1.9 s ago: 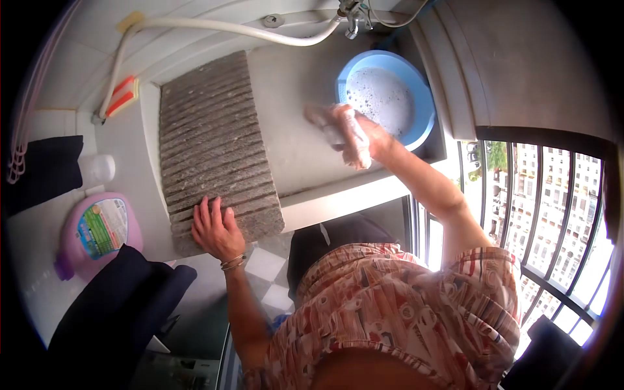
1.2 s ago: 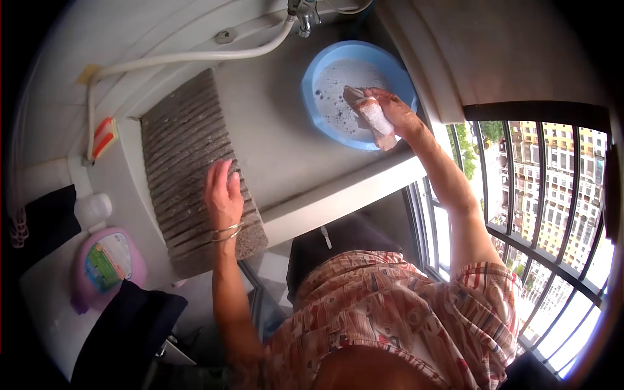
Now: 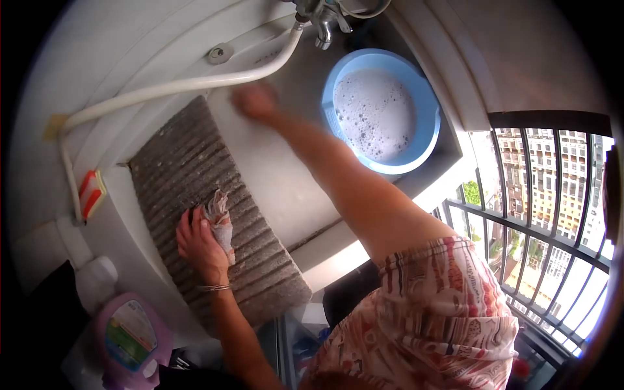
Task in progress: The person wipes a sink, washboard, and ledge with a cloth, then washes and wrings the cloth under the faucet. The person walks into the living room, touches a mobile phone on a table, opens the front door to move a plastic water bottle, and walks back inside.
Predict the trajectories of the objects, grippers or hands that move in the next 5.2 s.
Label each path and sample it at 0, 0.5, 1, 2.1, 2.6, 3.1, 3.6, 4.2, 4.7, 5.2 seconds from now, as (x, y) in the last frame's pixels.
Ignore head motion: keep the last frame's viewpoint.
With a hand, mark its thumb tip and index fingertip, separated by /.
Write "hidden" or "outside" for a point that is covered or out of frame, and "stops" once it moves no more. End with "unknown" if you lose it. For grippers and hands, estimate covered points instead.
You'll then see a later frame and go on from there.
blue plastic basin: (380, 111) (380, 111) (380, 111) (380, 111) (380, 111) (375, 116) (312, 140) stops
blue drain hose: (366, 21) (366, 21) (366, 21) (366, 21) (366, 21) (366, 21) (366, 21) (366, 21) (366, 21) (426, 40)
left hand: (203, 221)/(198, 207) (203, 221)/(198, 207) (202, 219)/(198, 206) (205, 220)/(198, 205) (275, 177)/(259, 161) (345, 140)/(322, 131) (266, 172)/(250, 149) (261, 168)/(229, 146) stops
right hand: (236, 99)/(235, 88) (235, 97)/(231, 88) (238, 95)/(242, 76) (356, 204)/(336, 203) (369, 202)/(363, 201) (383, 202)/(386, 199) (408, 142)/(410, 126) (366, 87)/(382, 64) (354, 31)/(364, 24) (397, 45)/(401, 52)

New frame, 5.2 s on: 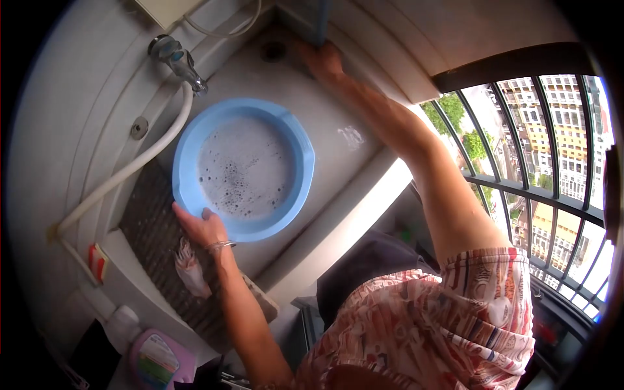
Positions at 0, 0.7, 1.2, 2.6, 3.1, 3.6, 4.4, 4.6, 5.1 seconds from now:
blue drain hose: (322, 21) (351, 29) stops
right hand: (295, 41)/(310, 43) (298, 77)/(301, 75) (237, 60)/(244, 52) (218, 136)/(227, 135) (226, 81)/(218, 77) (283, 65)/(281, 56) (282, 109)/(282, 84) (348, 147)/(337, 131) (362, 154)/(355, 152)

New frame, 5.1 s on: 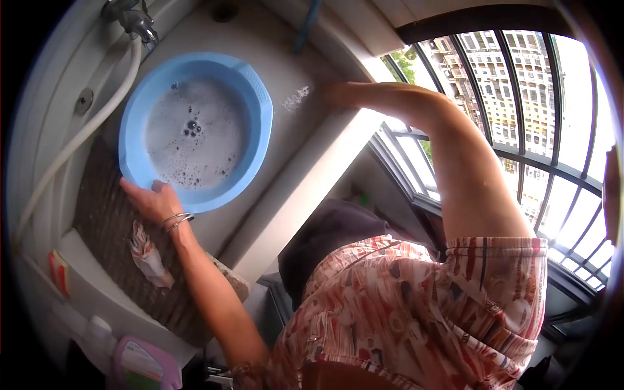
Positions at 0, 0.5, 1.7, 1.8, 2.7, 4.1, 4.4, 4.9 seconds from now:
pink patterned cloth: (148, 255) (148, 255) (148, 255) (148, 255) (144, 247) (167, 142) (175, 109) (172, 93)
blue plastic basin: (196, 133) (195, 132) (233, 94) (231, 96) (231, 99) (266, 94) stops
chrome faucet lever: (142, 21) (142, 21) (142, 21) (142, 21) (142, 21) (134, 13) (148, 8) (161, 0)
left hand: (153, 181)/(122, 176) (152, 181)/(121, 175) (224, 154)/(223, 153) (217, 153)/(220, 149) (161, 262)/(137, 261) (146, 159)/(147, 133) (141, 119)/(157, 93) (153, 87)/(153, 80)
right hand: (322, 112)/(314, 110) (281, 182)/(273, 189) (241, 124)/(235, 120) (258, 131)/(255, 131) (230, 165)/(226, 154) (121, 35)/(138, 19) (148, 16)/(161, 8) (151, 75)/(150, 73)

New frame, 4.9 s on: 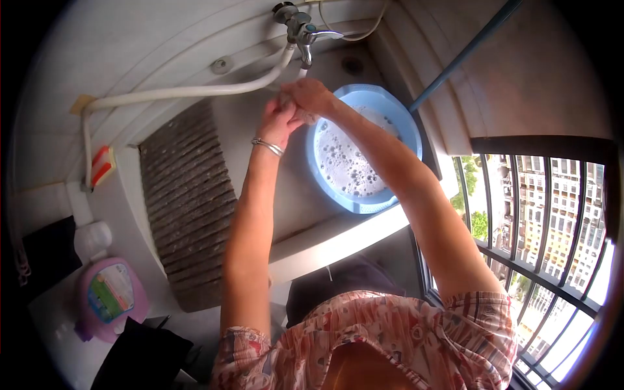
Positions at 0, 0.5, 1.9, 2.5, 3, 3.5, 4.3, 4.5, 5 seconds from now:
pink patterned cloth: (295, 107) (284, 114) (280, 116) (285, 133) (213, 196) (200, 198) (221, 226) (201, 186) (199, 191)
chrome faucet lever: (326, 34) (326, 34) (326, 34) (312, 35) stops
left hand: (290, 95)/(290, 89) (264, 94)/(257, 94) (276, 97)/(292, 98) (263, 122)/(284, 117) (200, 194)/(193, 188) (194, 179)/(185, 171) (214, 208)/(201, 196) (192, 177)/(183, 170) (194, 181)/(183, 176)
right hand: (289, 84)/(286, 81) (273, 86)/(267, 95) (277, 101)/(271, 97) (312, 38)/(319, 39) (203, 175)/(202, 157) (196, 189)/(190, 178) (209, 213)/(198, 202) (193, 177)/(187, 162) (192, 181)/(186, 167)

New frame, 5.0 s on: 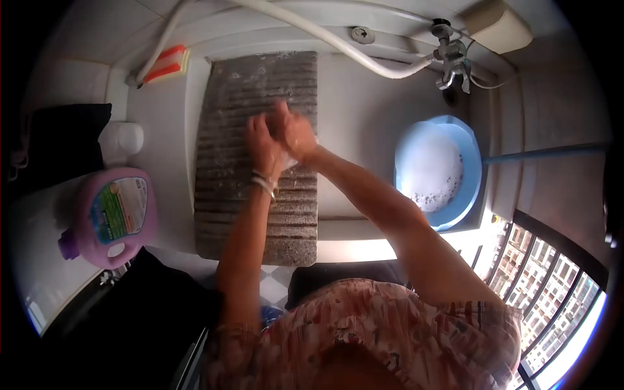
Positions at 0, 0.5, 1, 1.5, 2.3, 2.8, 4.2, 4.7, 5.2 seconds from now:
pink patterned cloth: (281, 141) (278, 138) (280, 139) (283, 135) (292, 176) (286, 158) (295, 138) (396, 123) (403, 100)
left hand: (280, 129)/(271, 118) (276, 118)/(268, 112) (281, 124)/(269, 106) (282, 122)/(269, 105) (293, 154)/(281, 135) (290, 142)/(278, 123) (303, 126)/(296, 119) (391, 129)/(379, 116) (404, 94)/(403, 88)
right hand: (277, 127)/(277, 110) (275, 133)/(273, 119) (275, 126)/(278, 113) (281, 118)/(284, 109) (283, 158)/(283, 143) (282, 149)/(283, 135) (299, 119)/(297, 115) (470, 90)/(464, 90) (459, 87)/(459, 86)

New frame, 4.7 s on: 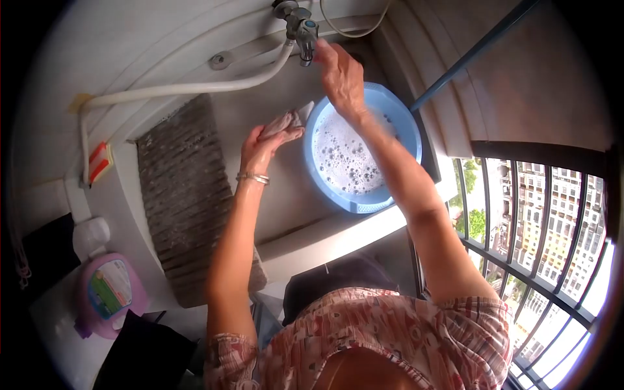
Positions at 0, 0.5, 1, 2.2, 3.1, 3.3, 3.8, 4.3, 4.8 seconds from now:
pink patterned cloth: (287, 122) (297, 94) (299, 75) (301, 84) (286, 98) (285, 114) (288, 103) (256, 108) (282, 95)
chrome faucet lever: (313, 37) (326, 33) stops
left hand: (281, 131)/(271, 123) (294, 87)/(294, 82) (288, 73)/(306, 73) (302, 93)/(302, 88) (264, 110)/(261, 102) (264, 119)/(260, 114) (274, 112)/(267, 98) (239, 93)/(231, 88) (231, 109)/(230, 97)
right hand: (320, 49)/(321, 53) (325, 52)/(327, 51) (275, 60)/(272, 62) (293, 80)/(295, 76) (282, 77)/(278, 79) (279, 92)/(275, 86) (285, 77)/(278, 77) (291, 95)/(291, 96) (342, 50)/(331, 57)

